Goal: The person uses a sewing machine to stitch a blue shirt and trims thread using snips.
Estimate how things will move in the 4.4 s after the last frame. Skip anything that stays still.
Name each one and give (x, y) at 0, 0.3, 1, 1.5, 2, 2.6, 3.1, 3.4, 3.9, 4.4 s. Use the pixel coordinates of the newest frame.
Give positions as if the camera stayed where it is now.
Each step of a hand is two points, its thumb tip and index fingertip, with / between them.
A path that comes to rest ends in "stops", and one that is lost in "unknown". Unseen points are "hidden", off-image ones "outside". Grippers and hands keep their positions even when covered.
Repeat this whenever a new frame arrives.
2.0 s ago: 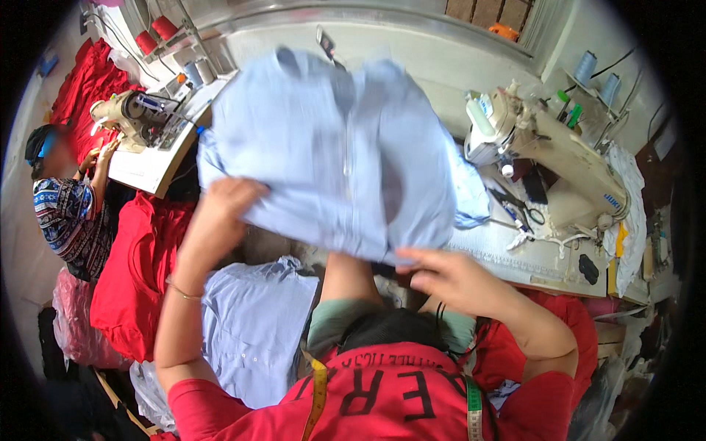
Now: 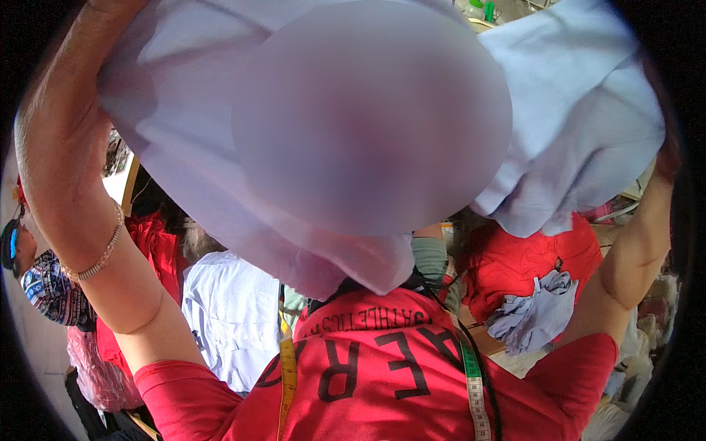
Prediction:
light blue button-up shirt: (375, 143) (428, 128) (379, 169) (381, 169) (381, 172) (377, 170) (378, 174) (380, 177) (378, 173) (387, 162)
left hand: (88, 41)/outside outside (376, 123)/(376, 127) (378, 121)/(380, 123) (379, 122)/(380, 121) (381, 120)/(380, 117) (380, 126)/(378, 125) (378, 128)/(376, 126) (370, 114)/(367, 114) (377, 106)/(375, 104)
right hand: (573, 90)/(569, 86) (623, 112)/(609, 99) (386, 126)/(388, 120) (384, 124)/(386, 123) (383, 126)/(382, 122) (386, 121)/(384, 118) (384, 125)/(383, 126) (383, 126)/(385, 130) (386, 132)/(387, 121) (405, 106)/(402, 114)

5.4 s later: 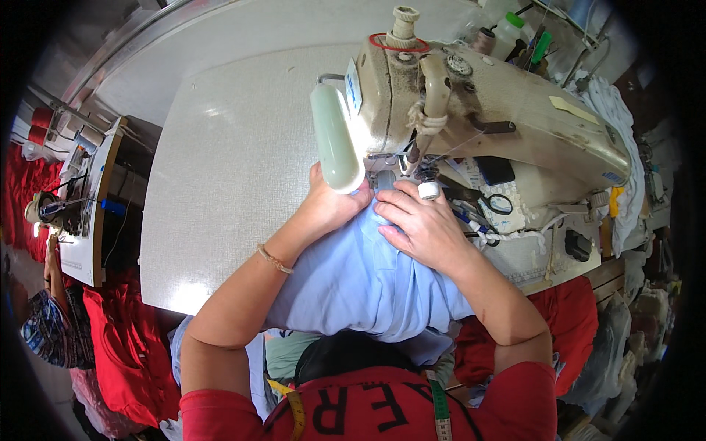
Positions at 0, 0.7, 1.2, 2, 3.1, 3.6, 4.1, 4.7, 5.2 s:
light blue button-up shirt: (364, 273) (364, 272) (365, 270) (380, 285) (384, 276) (382, 276) (381, 279) (385, 284) (392, 283)
left hand: (368, 198)/(363, 194) (365, 189)/(363, 185) (364, 177)/(365, 170) (383, 230)/(375, 196) (359, 219)/(371, 190) (358, 222)/(370, 193) (360, 225)/(371, 196) (379, 232)/(381, 199) (393, 287)/(390, 237)
right hand: (384, 230)/(381, 210) (385, 228)/(381, 202) (383, 222)/(379, 194) (384, 218)/(382, 193) (550, 219)/(565, 201) (546, 221)/(550, 205) (552, 221)/(563, 202) (637, 138)/(642, 134) (614, 131)/(612, 129)

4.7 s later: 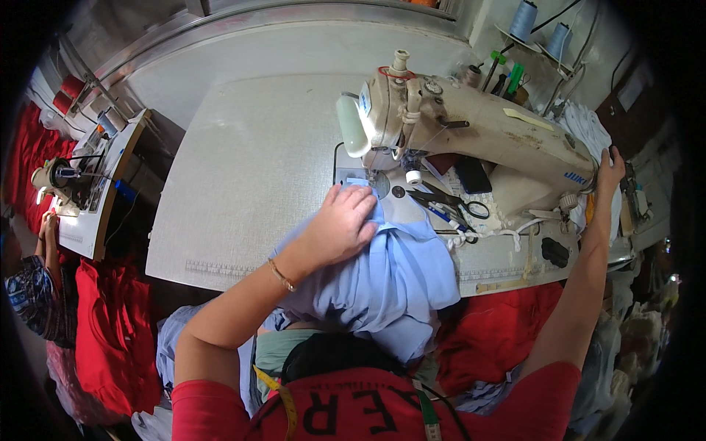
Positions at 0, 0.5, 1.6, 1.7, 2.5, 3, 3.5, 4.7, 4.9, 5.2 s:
light blue button-up shirt: (375, 272) (381, 271) (364, 291) (365, 291) (366, 290) (364, 294) (366, 299) (366, 301) (367, 302) (367, 306)
blue-handled thread snips: (448, 218) (448, 218) (382, 226) (384, 227) (373, 225) (383, 234) (386, 245) (396, 229) (388, 233) (388, 235)
left hand: (371, 227)/(374, 199) (382, 275)/(380, 232) (349, 235)/(345, 229) (351, 235)/(348, 229) (352, 236)/(349, 231) (353, 238)/(348, 233) (355, 238)/(348, 235) (354, 231)/(355, 225) (356, 230)/(351, 228) (354, 232)/(351, 230)
right hand: (607, 149)/(612, 145) (587, 149)/(586, 148) (394, 231)/(390, 217) (389, 228)/(388, 215) (378, 229)/(379, 222) (373, 243)/(378, 223) (377, 253)/(386, 240) (383, 238)/(395, 226) (376, 240)/(386, 229) (373, 247)/(381, 228)

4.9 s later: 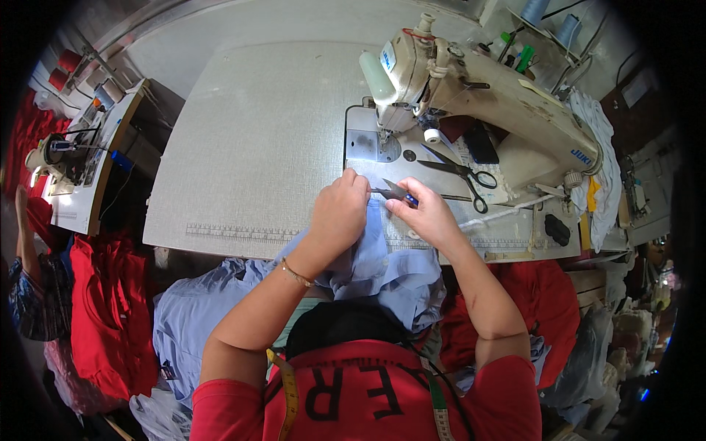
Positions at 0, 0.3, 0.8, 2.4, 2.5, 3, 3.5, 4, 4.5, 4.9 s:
light blue button-up shirt: (377, 267) (377, 271) (377, 280) stops
blue-handled thread snips: (403, 195) (402, 197) (399, 198) (394, 228) (394, 228) (391, 226) (410, 225) (406, 228) (403, 226) (437, 196)
left hand: (368, 192)/(363, 191) (366, 194)/(363, 192) (386, 243)/(375, 220) (375, 221)/(382, 217) (375, 221)/(382, 217) (378, 221)/(383, 218) (382, 226)/(385, 221) (388, 232)/(388, 225) (387, 231)/(388, 227) (384, 227)/(386, 224)
right hand: (388, 203)/(397, 193) (385, 209)/(392, 192) (377, 213)/(384, 192) (383, 236)/(385, 239) (383, 234)/(383, 238) (388, 226)/(391, 239) (399, 231)/(405, 237) (401, 238)/(414, 246) (400, 233)/(412, 244) (425, 203)/(431, 207)

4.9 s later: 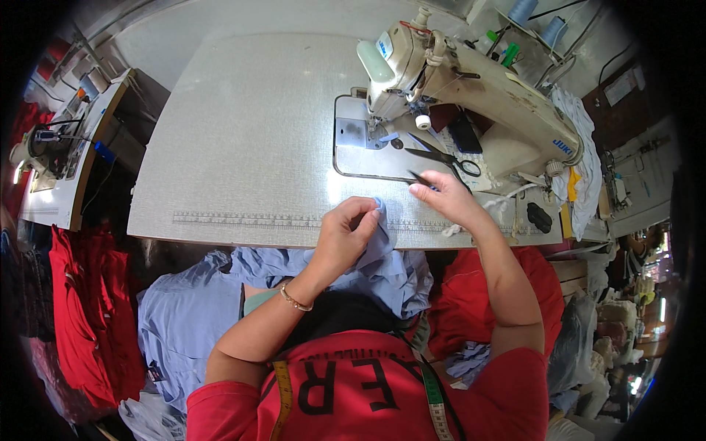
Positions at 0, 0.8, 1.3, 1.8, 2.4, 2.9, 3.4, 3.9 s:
light blue button-up shirt: (373, 267) (328, 242) (345, 219) (229, 103) (257, 155) (252, 155) (258, 157) (257, 161)
blue-handled thread snips: (425, 182) (448, 183) stops
left hand: (373, 212)/(376, 209) (230, 136)/(245, 127) (249, 202)/(233, 172) (316, 13)/outside (349, 218)/(340, 193) (340, 210)/(343, 197) (351, 208)/(357, 196) (347, 216)/(351, 207)
right hand: (413, 189)/(418, 194) (381, 234)/(371, 221) (403, 169)/(386, 125) (354, 163)/(340, 155) (342, 222)/(337, 214) (356, 219)/(354, 202) (370, 204)/(367, 193) (368, 213)/(370, 206)

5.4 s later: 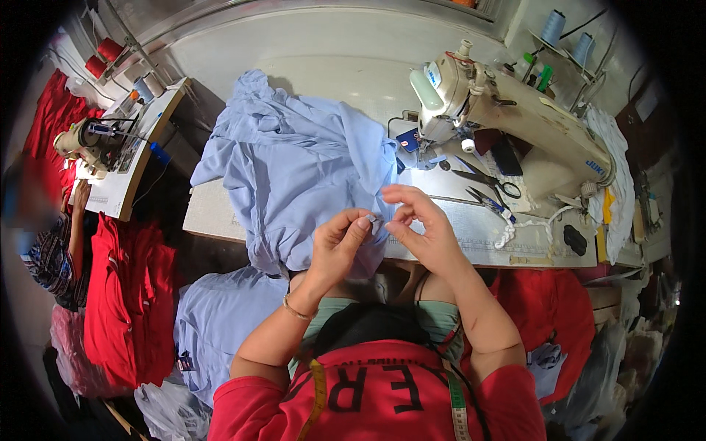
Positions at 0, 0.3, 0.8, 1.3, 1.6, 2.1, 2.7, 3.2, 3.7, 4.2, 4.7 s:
light blue button-up shirt: (303, 176) (297, 174) (295, 174) (298, 175) (304, 173) (275, 139) (328, 138) (325, 128) stops
left hand: (366, 221)/(373, 216) (355, 218)/(356, 212) (361, 225)/(358, 214) (369, 235)/(368, 226) (365, 224)/(365, 222) (372, 87)/(372, 91) (408, 188)/(411, 182) (396, 159)/(398, 153) (409, 189)/(411, 182) (400, 189)/(407, 182) (401, 196)/(409, 189)
right hand: (390, 226)/(386, 203) (371, 229)/(368, 216) (370, 224)/(368, 224) (378, 230)/(377, 229) (376, 239)/(380, 227) (304, 158)/(296, 142) (430, 176)/(436, 166) (421, 159)/(425, 156) (427, 192)/(430, 190) (444, 157)/(442, 148) (437, 194)/(431, 185)

